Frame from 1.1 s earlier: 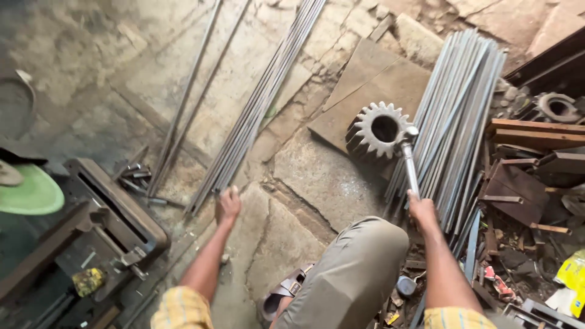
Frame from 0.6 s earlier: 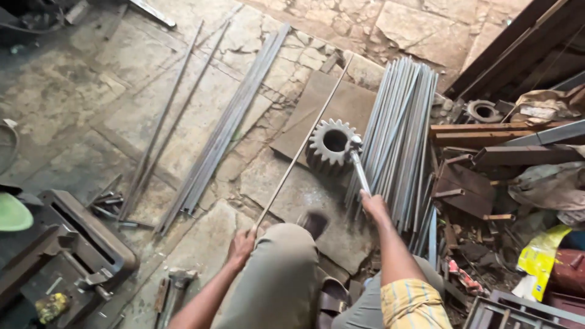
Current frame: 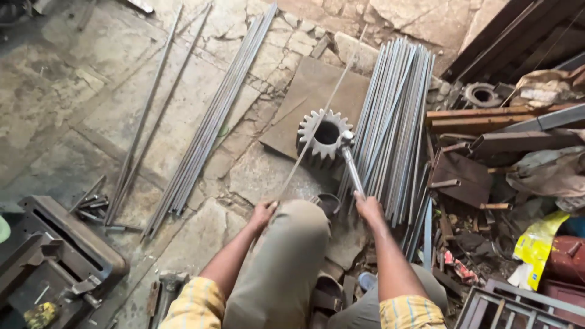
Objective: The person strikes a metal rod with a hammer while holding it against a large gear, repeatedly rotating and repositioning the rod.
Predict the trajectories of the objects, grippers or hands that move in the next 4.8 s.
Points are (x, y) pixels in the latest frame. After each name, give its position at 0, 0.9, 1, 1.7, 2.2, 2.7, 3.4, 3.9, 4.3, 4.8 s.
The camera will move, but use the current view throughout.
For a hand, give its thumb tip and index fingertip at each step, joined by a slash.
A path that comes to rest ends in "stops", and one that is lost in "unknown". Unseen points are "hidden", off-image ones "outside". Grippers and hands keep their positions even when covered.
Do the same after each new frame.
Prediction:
long thin metal rod: (320, 119) (325, 115) (323, 118) (357, 110) (321, 139) (317, 144) (249, 200) (241, 208) (250, 210) (302, 163)
metal-handled hammer: (352, 165) (357, 168) (356, 169) (360, 170) (358, 173) (358, 175) (369, 117) (375, 94) (353, 149) (350, 174)
left hand: (278, 203)/(279, 203) (292, 184)/(294, 186) (290, 192)/(291, 197) (351, 110)/(372, 124) (311, 173)/(314, 180) (296, 173)/(297, 185) (269, 182)/(266, 185) (248, 202)/(246, 203) (246, 216)/(242, 218) (293, 185)/(292, 186)
right hand: (355, 192)/(363, 207) (360, 198)/(364, 217) (361, 199)/(364, 217) (353, 203)/(362, 189) (362, 202)/(364, 220) (362, 205)/(360, 220) (358, 166)/(354, 172) (369, 144)/(365, 159) (356, 178)/(355, 195) (356, 199)/(360, 212)

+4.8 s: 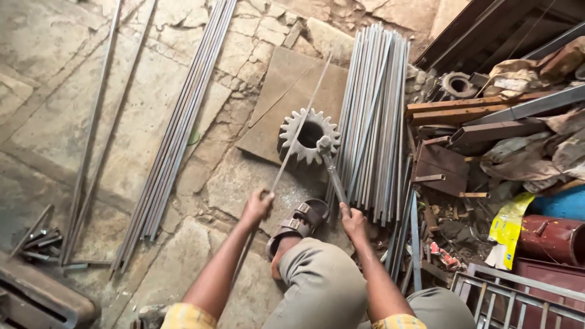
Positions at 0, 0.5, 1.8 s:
long thin metal rod: (282, 170) (308, 163) (298, 132)
left hand: (274, 195)/(272, 195) (302, 192)/(312, 196) (264, 209)/(269, 217)

